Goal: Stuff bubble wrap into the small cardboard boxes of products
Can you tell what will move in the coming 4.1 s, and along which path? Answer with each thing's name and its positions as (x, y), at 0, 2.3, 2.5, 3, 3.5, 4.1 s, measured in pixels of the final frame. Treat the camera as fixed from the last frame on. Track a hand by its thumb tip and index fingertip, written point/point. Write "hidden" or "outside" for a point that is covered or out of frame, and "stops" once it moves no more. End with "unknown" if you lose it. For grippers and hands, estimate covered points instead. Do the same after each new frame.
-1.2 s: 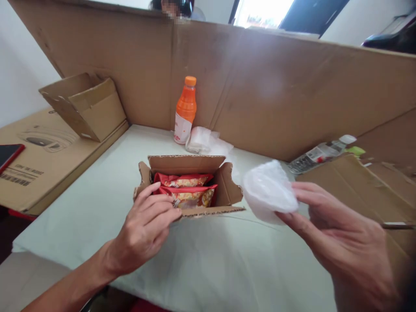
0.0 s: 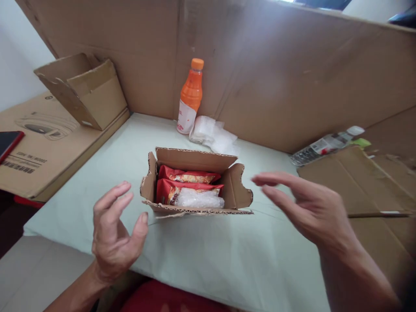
cardboard box of red snack bags: (194, 186) hidden (95, 131) stops
right hand: (258, 189)/(249, 183) (153, 191)/(146, 184) (153, 193)/(146, 187) (160, 230)/(153, 218) unknown

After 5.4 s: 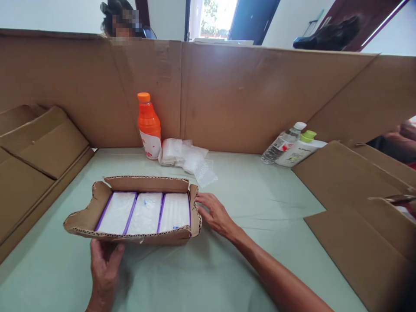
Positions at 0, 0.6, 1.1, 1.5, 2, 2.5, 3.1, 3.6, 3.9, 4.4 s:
cardboard box of purple-and-white tissue packs: (140, 214) (139, 222) (141, 218) (148, 209) (182, 166) (180, 172) stops
bubble wrap strip: (205, 173) (206, 167) (219, 209) (219, 209) (219, 209) (212, 209) (183, 265) (172, 265) (190, 243) (179, 285)
left hand: (121, 238)/(111, 230) (123, 242)/(114, 236) (124, 239)/(111, 229) (131, 234)/(118, 223) (163, 185)/(154, 175) (159, 252)/(158, 235) (168, 269)/(165, 238) (165, 257)/(161, 224) (171, 280)/(176, 250) outside/(163, 297)
right hand: (195, 207)/(190, 204) (194, 176)/(192, 172) (236, 207)/(228, 202) (192, 234)/(191, 207) (209, 183)/(207, 176) (225, 217)/(216, 207) (197, 257)/(187, 250) (193, 242)/(184, 239) (218, 206)/(209, 203) (214, 235)/(211, 218)

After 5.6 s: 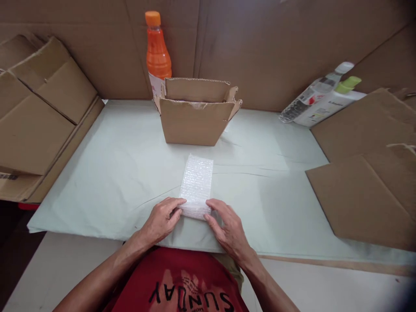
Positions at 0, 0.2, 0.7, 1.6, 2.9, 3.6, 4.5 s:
cardboard box of purple-and-white tissue packs: (196, 114) (196, 114) (196, 114) (196, 114) (192, 155) (181, 165) (191, 163)
bubble wrap strip: (196, 187) (197, 186) (198, 200) (191, 216) (297, 193) (193, 141) (209, 158)
left hand: (179, 209)/(187, 202) (181, 202)/(188, 194) (185, 210)/(192, 196) (188, 217)/(188, 208) (159, 169)/(174, 170) (165, 153)/(173, 140) (197, 153)/(204, 153)
right hand: (209, 215)/(205, 208) (206, 218)/(201, 212) (210, 218)/(204, 208) (208, 221)/(207, 207) (301, 192)/(304, 187) (200, 138)/(215, 148) (226, 155)/(214, 136)

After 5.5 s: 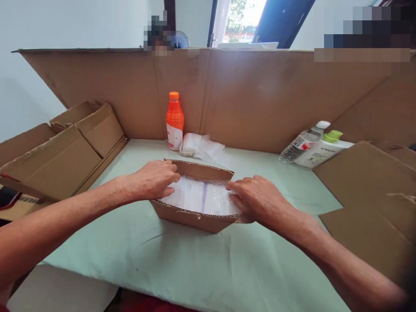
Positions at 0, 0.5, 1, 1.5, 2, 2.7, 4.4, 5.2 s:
cardboard box of purple-and-white tissue packs: (198, 201) (198, 201) (198, 201) (208, 196) (156, 184) (120, 136) stops
bubble wrap strip: (200, 196) (196, 197) (199, 194) (205, 190) (145, 177) (111, 129) (110, 138) (110, 138)
cardboard box of maroon and blue pouches: (377, 238) (377, 238) (377, 238) (377, 238) (377, 238) (377, 238) (377, 238) (274, 213)
left hand: (168, 187)/(165, 188) (162, 187)/(164, 189) (167, 180)/(175, 179) (176, 218)/(173, 195) (141, 225)/(131, 207) (131, 163)/(122, 156) (225, 236)/(232, 222) (222, 278)/(226, 275)
right hand: (237, 193)/(237, 199) (236, 201)/(241, 206) (244, 198)/(240, 203) (229, 226)/(233, 220) (181, 186)/(184, 173) (130, 163)/(138, 151) unknown

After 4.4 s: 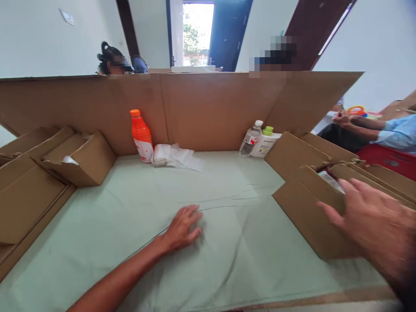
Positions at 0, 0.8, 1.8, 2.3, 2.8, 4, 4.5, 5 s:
cardboard box of maroon and blue pouches: (313, 211) (236, 201) (158, 210) (158, 207) (156, 202) (165, 176) stops
bubble wrap sheet: (192, 162) (192, 162) (192, 162) (194, 163) (205, 189) (201, 225) (201, 234) (199, 241)
left hand: (199, 232)/(203, 217) (198, 272)/(202, 268) unknown

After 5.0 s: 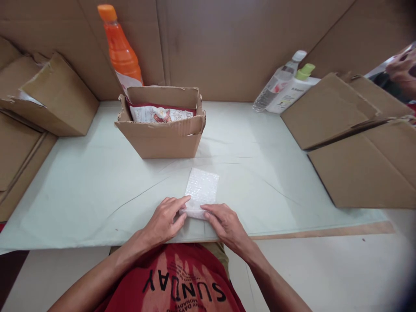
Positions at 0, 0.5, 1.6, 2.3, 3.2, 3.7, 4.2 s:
cardboard box of maroon and blue pouches: (163, 124) (163, 124) (163, 124) (161, 116) (193, 132) (103, 158) (21, 155)
bubble wrap sheet: (200, 194) (198, 193) (198, 203) (164, 129) (183, 136) (100, 161) hidden
left hand: (183, 213)/(192, 198) (186, 210)/(192, 195) (178, 199)/(179, 174) (137, 140)/(145, 123) (163, 162)/(154, 141) (109, 208)/(83, 198) (62, 186)/(24, 184)
right hand: (207, 212)/(200, 208) (204, 212)/(198, 206) (205, 207)/(201, 206) (170, 121)/(170, 125) (208, 144)/(212, 142) (134, 150)/(134, 133) (90, 174)/(80, 156)

